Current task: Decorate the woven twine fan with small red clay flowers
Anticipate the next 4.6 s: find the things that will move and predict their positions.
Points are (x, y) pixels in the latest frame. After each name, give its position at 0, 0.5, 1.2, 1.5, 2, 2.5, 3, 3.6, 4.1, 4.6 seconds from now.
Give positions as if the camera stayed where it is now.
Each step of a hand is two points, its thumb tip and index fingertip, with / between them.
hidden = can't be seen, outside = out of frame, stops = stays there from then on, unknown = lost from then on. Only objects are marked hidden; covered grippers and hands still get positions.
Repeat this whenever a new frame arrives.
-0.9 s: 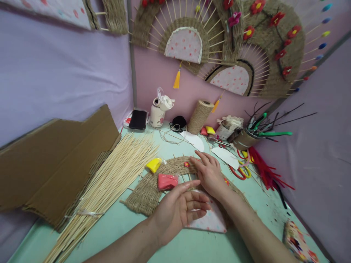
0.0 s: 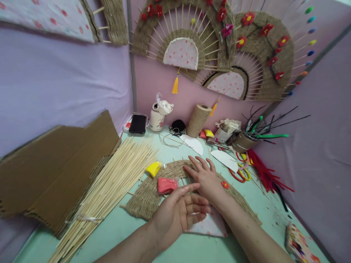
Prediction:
red clay packet: (167, 185) (167, 185) (172, 186) (190, 195) (189, 229) (184, 252) (187, 246) (207, 215) (204, 207) (210, 210)
yellow clay packet: (154, 169) (154, 169) (154, 169) (154, 169) (154, 169) (155, 165) (137, 159) stops
left hand: (190, 187)/(200, 186) (191, 186)/(201, 186) (178, 192)/(176, 181) (193, 201)/(192, 188) (182, 191)/(179, 177) (159, 168)/(155, 157) (144, 159)/(136, 152) (207, 224)/(215, 198) (199, 205)/(209, 193) (204, 207)/(213, 199)
right hand: (191, 175)/(185, 167) (213, 172)/(204, 161) (212, 183)/(202, 177) (198, 201)/(196, 176) (196, 239)/(196, 228) outside/(196, 248) (196, 262)/(198, 246) (206, 224)/(205, 211) (220, 207)/(217, 210) (224, 204)/(224, 207)

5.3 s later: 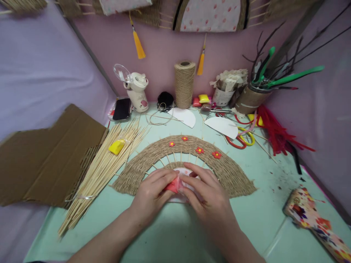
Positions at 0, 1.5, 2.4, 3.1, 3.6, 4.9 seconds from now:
red clay packet: (174, 185) (172, 186) (173, 187) (169, 186) (172, 190) (147, 204)
small red clay piece: hidden hidden hidden hidden (184, 188) (158, 181)
left hand: (175, 185)/(180, 176) (175, 186)/(178, 177) (177, 199)/(176, 174) (172, 185)/(177, 178) (175, 191)/(180, 181) (162, 182)/(159, 180)
right hand: (186, 183)/(179, 179) (181, 186)/(179, 187) (191, 178)/(188, 179) (185, 182)/(181, 182) (186, 188)/(184, 191) (183, 185)/(177, 184)

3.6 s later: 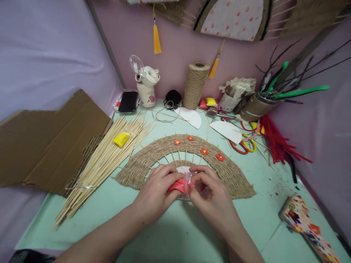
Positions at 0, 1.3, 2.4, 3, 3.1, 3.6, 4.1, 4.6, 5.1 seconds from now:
red clay packet: (179, 186) (158, 197) stops
small red clay piece: (191, 186) (169, 175) (162, 164) hidden hidden hidden hidden (150, 174) hidden
left hand: (180, 187)/(186, 178) (175, 177)/(169, 175) (148, 151)/(166, 149) (138, 149)/(166, 146) (134, 148)/(164, 144) (145, 150)/(176, 152) (143, 151)/(169, 149) (143, 151)/(167, 148) (136, 149)/(168, 147)
right hand: (193, 185)/(191, 188) (195, 181)/(190, 180) (168, 176)/(163, 159) (158, 189)/(149, 165) (159, 187)/(150, 164) (151, 197)/(149, 166) (138, 226)/(138, 177) (143, 214)/(148, 170) (144, 222)/(145, 173)

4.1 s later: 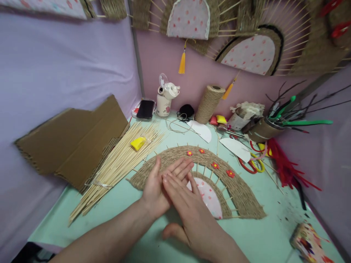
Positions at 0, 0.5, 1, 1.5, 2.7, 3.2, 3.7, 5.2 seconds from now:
small red clay piece: hidden (170, 180) hidden hidden (170, 178) (173, 184) (177, 191) (170, 152)
left hand: (163, 157)/(185, 158) (163, 157)/(185, 157) (158, 154)/(187, 156) (161, 155)/(186, 156) (156, 152)/(182, 152) (161, 154)/(188, 157) (165, 156)/(189, 161) (126, 145)/(139, 143)
right hand: (158, 229)/(162, 180) (163, 218)/(168, 175) (165, 226)/(166, 178) (168, 217)/(169, 176) (165, 219)/(168, 176) (168, 216)/(166, 180) (182, 191)/(176, 188) (168, 151)/(166, 150)

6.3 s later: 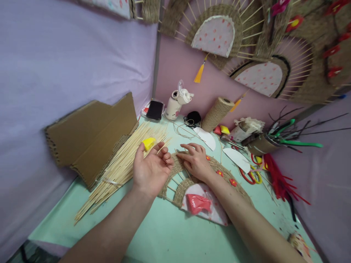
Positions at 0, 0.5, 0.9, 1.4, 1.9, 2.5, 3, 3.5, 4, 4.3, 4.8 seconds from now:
red clay packet: (198, 204) (198, 204) (198, 204) (198, 204) (198, 204) (206, 194) (210, 180) (208, 180) (207, 187) (206, 189) (203, 186)
left hand: (147, 143)/(160, 144) (149, 144)/(161, 144) (149, 143)/(162, 145) (150, 144)/(162, 144) (190, 160)/(188, 158) (202, 201)/(206, 193) (210, 187)/(203, 171) (211, 190)/(204, 173) (213, 197)/(209, 179) (214, 199)/(207, 181) (213, 195)/(206, 179)
right hand: (185, 159)/(176, 155) (187, 158)/(178, 153) (185, 159)/(177, 154) (186, 159)/(176, 154) (218, 161)/(207, 152) (242, 186)/(236, 175) (236, 194)/(232, 189) (233, 191)/(225, 182) (226, 192)/(222, 188) (224, 193)/(221, 193) (221, 192)/(220, 196)

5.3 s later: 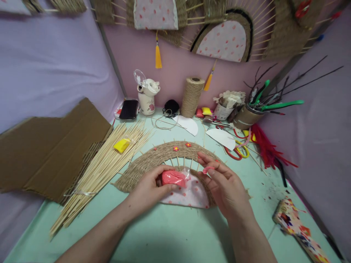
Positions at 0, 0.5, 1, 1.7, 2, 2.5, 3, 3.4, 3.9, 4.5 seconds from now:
red clay packet: (174, 178) (175, 184) (175, 189) (175, 189) (175, 189) (175, 189) (175, 189) (175, 189) (175, 189) hidden
small red clay piece: (207, 169) (181, 184) (172, 177) (168, 172) (163, 169) (148, 177) hidden hidden hidden hidden
left hand: (178, 185)/(177, 172) (185, 189)/(186, 187) (173, 174)/(175, 170) (167, 169)/(168, 162) (160, 163)/(167, 159) (155, 164)/(156, 155) (131, 153)/(155, 147) (129, 153)/(155, 148) (130, 153)/(158, 150) (133, 154)/(159, 151)
right hand: (205, 167)/(205, 174) (184, 184)/(179, 183) (183, 185)/(180, 175) (188, 181)/(184, 175) (187, 181)/(182, 177) (172, 188)/(164, 184) (140, 220)/(138, 185) (141, 221)/(141, 182) (138, 228)/(140, 182) (138, 225)/(140, 183)

